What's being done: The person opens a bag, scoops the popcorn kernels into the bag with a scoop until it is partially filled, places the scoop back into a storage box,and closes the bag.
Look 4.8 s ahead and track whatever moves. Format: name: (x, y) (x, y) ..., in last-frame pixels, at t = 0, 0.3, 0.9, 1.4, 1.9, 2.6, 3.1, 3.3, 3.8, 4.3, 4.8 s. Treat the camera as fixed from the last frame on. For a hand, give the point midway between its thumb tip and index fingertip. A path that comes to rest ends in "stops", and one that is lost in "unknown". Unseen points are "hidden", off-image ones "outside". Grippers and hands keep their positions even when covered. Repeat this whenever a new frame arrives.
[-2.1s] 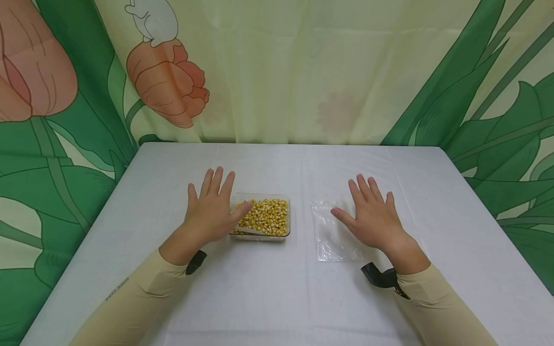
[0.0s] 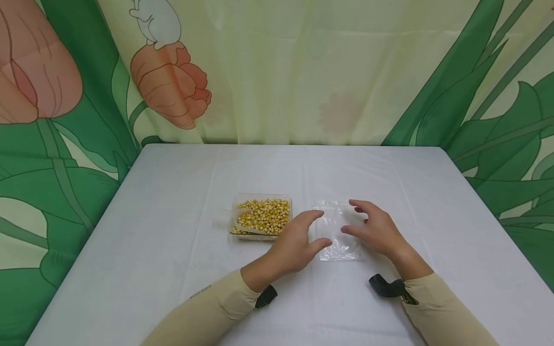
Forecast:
clear plastic zip bag: (337, 231) (337, 231) (337, 231) (337, 231) (338, 231) (337, 229) (338, 229) (338, 229) (338, 226) (344, 222) (345, 209)
left hand: (330, 227) (331, 224) (329, 228) (328, 228) (328, 222) (324, 215) (325, 220) (329, 224) (332, 222) (335, 219) (334, 215)
right hand: (350, 214) (351, 215) (349, 219) (348, 220) (348, 220) (347, 220) (347, 220) (347, 220) (349, 215) (361, 204) (364, 198)

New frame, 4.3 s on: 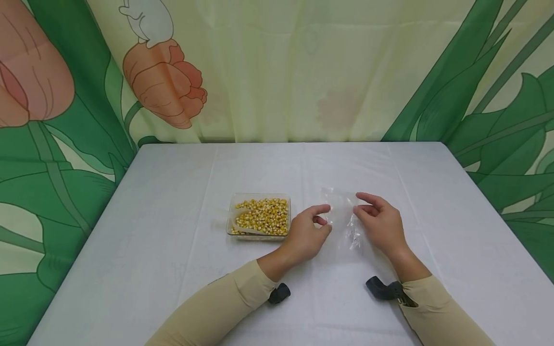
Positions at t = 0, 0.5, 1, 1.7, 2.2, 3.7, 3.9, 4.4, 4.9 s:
clear plastic zip bag: (343, 221) (344, 208) (344, 200) (344, 217) (346, 210) (335, 207) (335, 207) (336, 212) (335, 215)
left hand: (334, 218) (333, 215) (330, 209) (332, 212) (329, 202) (339, 210) (339, 211) (339, 213) (343, 219)
right hand: (360, 202) (363, 196) (368, 193) (362, 196) (370, 192) (347, 211) (346, 212) (343, 216) (347, 210)

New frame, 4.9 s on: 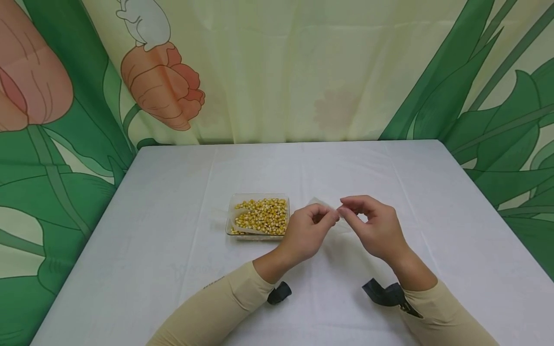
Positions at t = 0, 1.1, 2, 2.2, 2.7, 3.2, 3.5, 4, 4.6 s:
left hand: (341, 217) (338, 219) (333, 221) (332, 223) (326, 224) (321, 226) (321, 219) stops
right hand: (345, 209) (342, 213) (343, 210) (348, 206) (358, 203) (363, 208) (361, 213) (354, 205) (340, 215)

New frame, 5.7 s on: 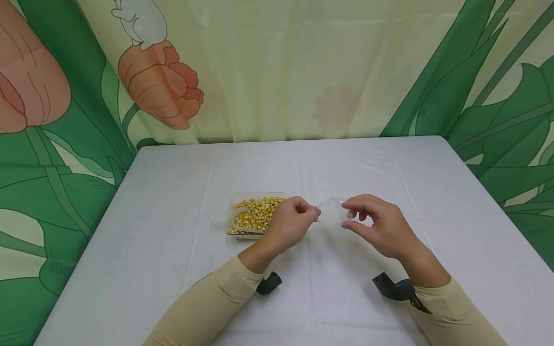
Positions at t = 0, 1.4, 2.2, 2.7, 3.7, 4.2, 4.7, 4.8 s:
clear plastic zip bag: (333, 211) (333, 209) (316, 207) (309, 206) (306, 208) stops
left hand: (320, 215) (297, 207) (259, 204) (231, 202) (219, 212) stops
right hand: (347, 218) (344, 207) (324, 206) (319, 205) (315, 207) (313, 210) stops

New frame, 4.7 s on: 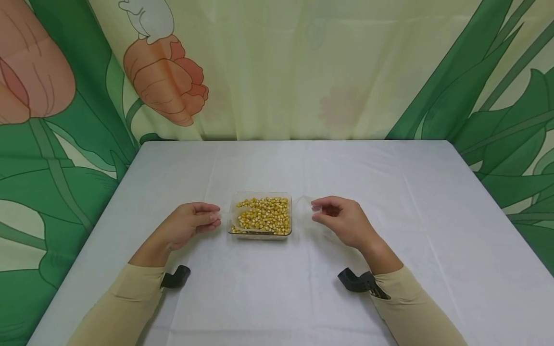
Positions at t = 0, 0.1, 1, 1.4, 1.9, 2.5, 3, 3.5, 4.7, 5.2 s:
clear plastic zip bag: (309, 212) (309, 213) (309, 213) (309, 214) (307, 214) (309, 217) (309, 218) (311, 220) (315, 225) (314, 224)
translucent plastic scoop: (246, 220) (246, 219) (248, 212) (252, 209) (267, 207) (278, 211) (280, 210) (285, 209) (286, 205) (261, 201)
scoopful of yellow popcorn kernels: hidden (258, 220) (258, 213) (261, 209) (273, 206) (284, 211) (286, 211) (288, 212) (325, 236) (325, 236)
left hand: (219, 215) (219, 215) (218, 213) (219, 211) (231, 207) (244, 206) (251, 204) (253, 201) (243, 199) (218, 190)

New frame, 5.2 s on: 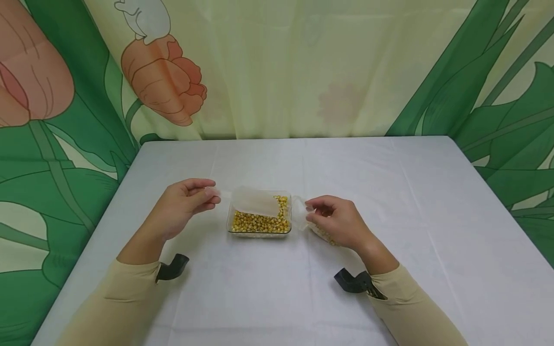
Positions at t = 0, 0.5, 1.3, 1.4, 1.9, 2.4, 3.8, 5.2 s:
translucent plastic scoop: (248, 201) (229, 197) (225, 196) (227, 197) (236, 201) (242, 207) stops
left hand: (216, 189) (201, 184) (198, 181) (201, 182) (214, 190) (222, 203) (227, 208) (227, 209)

